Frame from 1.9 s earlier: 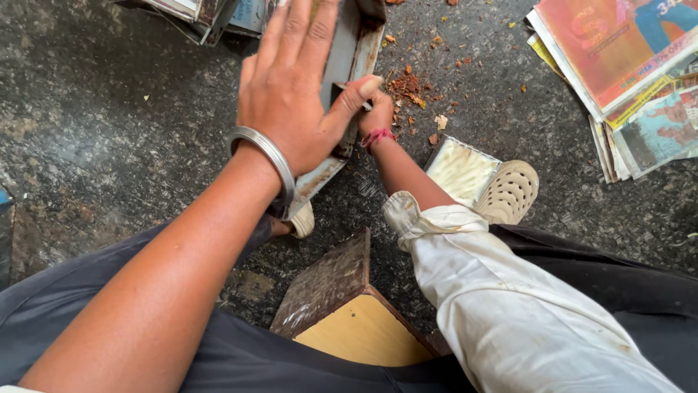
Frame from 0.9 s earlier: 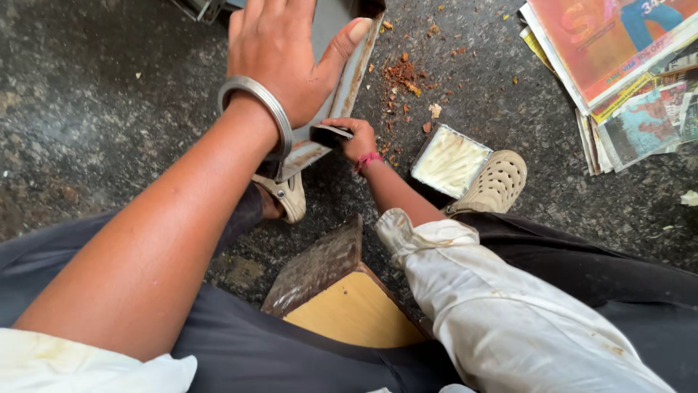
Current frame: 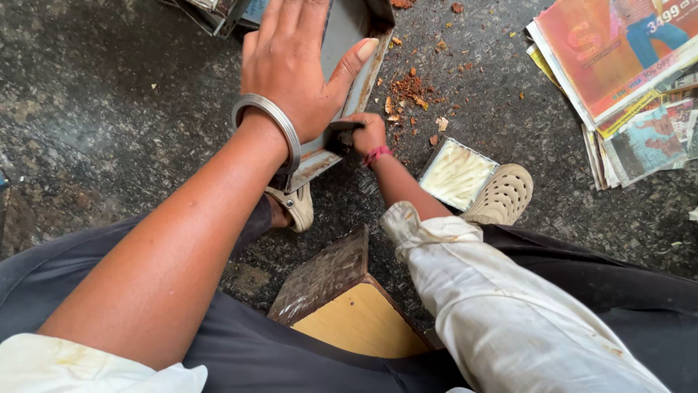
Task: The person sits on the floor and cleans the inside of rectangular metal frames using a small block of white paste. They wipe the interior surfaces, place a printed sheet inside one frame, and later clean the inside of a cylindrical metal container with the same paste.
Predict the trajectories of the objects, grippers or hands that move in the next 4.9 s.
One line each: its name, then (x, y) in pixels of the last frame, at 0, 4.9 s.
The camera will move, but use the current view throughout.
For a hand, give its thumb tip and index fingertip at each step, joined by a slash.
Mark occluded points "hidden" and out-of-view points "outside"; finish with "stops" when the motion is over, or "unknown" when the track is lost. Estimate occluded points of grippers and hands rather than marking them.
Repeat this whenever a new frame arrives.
right hand: (355, 128)/(344, 119) (338, 126)/(328, 121)

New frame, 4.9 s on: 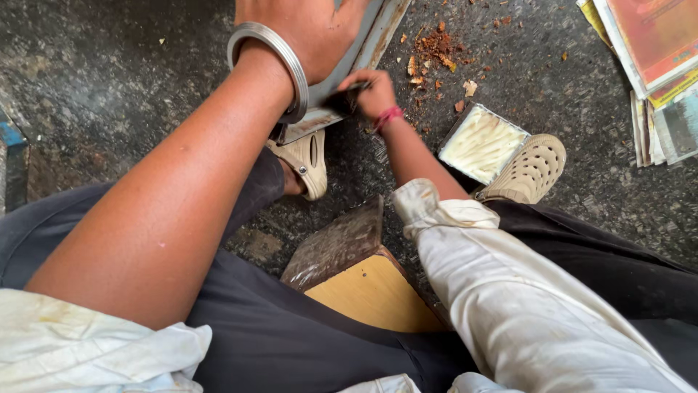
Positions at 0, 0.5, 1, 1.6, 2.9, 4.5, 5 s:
rectangular metal baking tray: hidden hidden hidden (332, 62) outside (399, 33) (418, 20)
flat metal scraper: (344, 98) (335, 109) (342, 101) (660, 173) (663, 148) (621, 156) (621, 156)
right hand: (353, 94)/(343, 88) (343, 101)/(334, 95) (355, 97)/(348, 88) (682, 126)/(619, 111) outside (481, 165)/(478, 146) (483, 162)/(480, 153)

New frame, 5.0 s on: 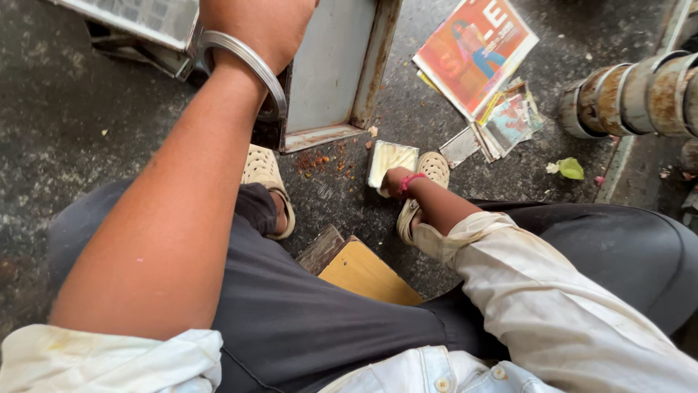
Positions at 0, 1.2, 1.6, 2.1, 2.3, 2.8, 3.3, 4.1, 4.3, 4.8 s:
rectangular metal baking tray: (327, 57) outside outside outside outside outside outside outside outside outside
small lump of white paste: hidden outside outside outside outside (480, 2) outside outside outside outside
left hand: outside (348, 17)/outside (352, 11)/outside (349, 5)/outside outside (354, 2)/outside outside outside outside outside
right hand: (389, 187)/(384, 182) outside outside outside (424, 15)/outside outside (425, 16)/(444, 10) outside outside (430, 5)/outside

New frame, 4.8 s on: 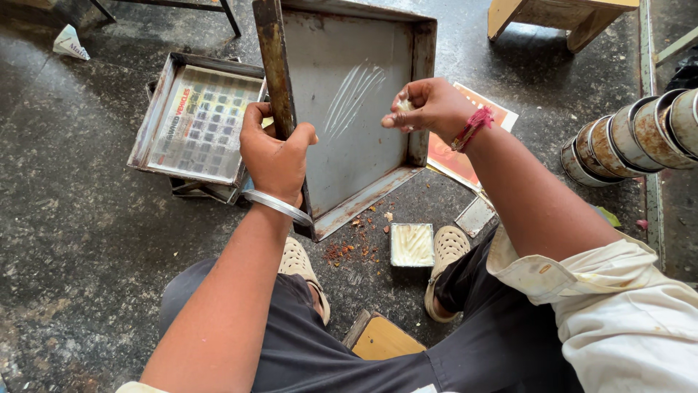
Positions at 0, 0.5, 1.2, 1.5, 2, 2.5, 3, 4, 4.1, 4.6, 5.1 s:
rectangular metal baking tray: (347, 104) (359, 96) (354, 83) (347, 91) (353, 91) (326, 107) (324, 105) (261, 63) (263, 48) (337, 44) (322, 91)
small lump of white paste: (405, 107) (394, 123) (374, 152) hidden hidden hidden hidden hidden hidden (357, 143) hidden
left hand: (309, 126)/(284, 111) (332, 114)/(305, 100) (277, 98)/(255, 80) (274, 97)/(252, 84) (299, 100)/(270, 83) (254, 124)/(230, 109) (263, 129)/(233, 108) (281, 104)/(269, 106) (283, 96)/(266, 94) (292, 81)/(266, 51) (275, 128)/(263, 103)
right hand: (393, 122)/(398, 114) (371, 142)/(347, 113) (344, 166)/(366, 157) (337, 227)/(309, 207) (389, 198)/(371, 163) (408, 173)/(384, 161) (379, 200)/(356, 193) (333, 157)/(334, 159) (335, 157)/(337, 157) (355, 157)/(335, 141) (409, 155)/(385, 148)

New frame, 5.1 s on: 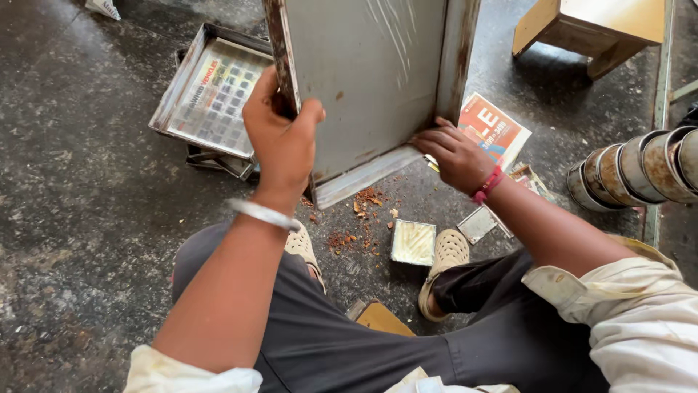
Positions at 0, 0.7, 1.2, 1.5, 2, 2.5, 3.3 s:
rectangular metal baking tray: (369, 71) (381, 69) outside (324, 13) (378, 27) (403, 49) (433, 39)
left hand: (318, 99)/(312, 73) (340, 93)/(334, 62) (405, 78)/(310, 7) (300, 77)/(287, 70) (322, 65)/(312, 54) (343, 64)/(336, 48) (364, 77)/(345, 44)
right hand: (430, 153)/(408, 142) (425, 169)/(405, 157) (414, 142)/(399, 112) (342, 151)/(339, 141) (352, 179)/(356, 145) (343, 177)/(339, 158) (344, 195)/(339, 174)

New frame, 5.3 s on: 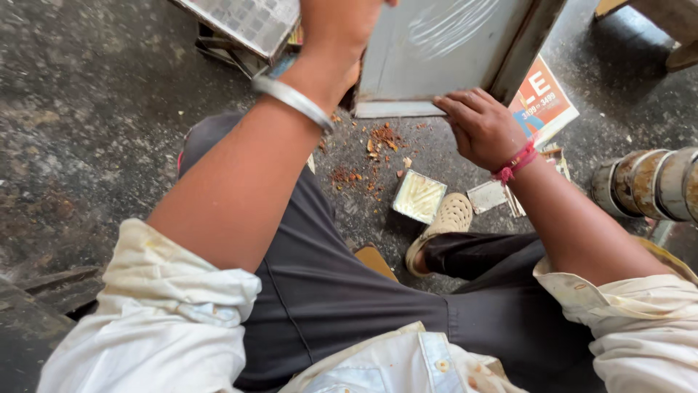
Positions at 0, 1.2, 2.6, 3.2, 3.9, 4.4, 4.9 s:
rectangular metal baking tray: hidden outside (513, 0) outside outside outside outside
small lump of white paste: hidden hidden hidden hidden (455, 57) (428, 101) hidden
right hand: (450, 118)/(436, 99) (464, 121)/(466, 104) (484, 142)/(470, 124) (455, 34)/(449, 30) (437, 66)/(447, 57) (415, 99)/(409, 73) (474, 89)/(471, 62)

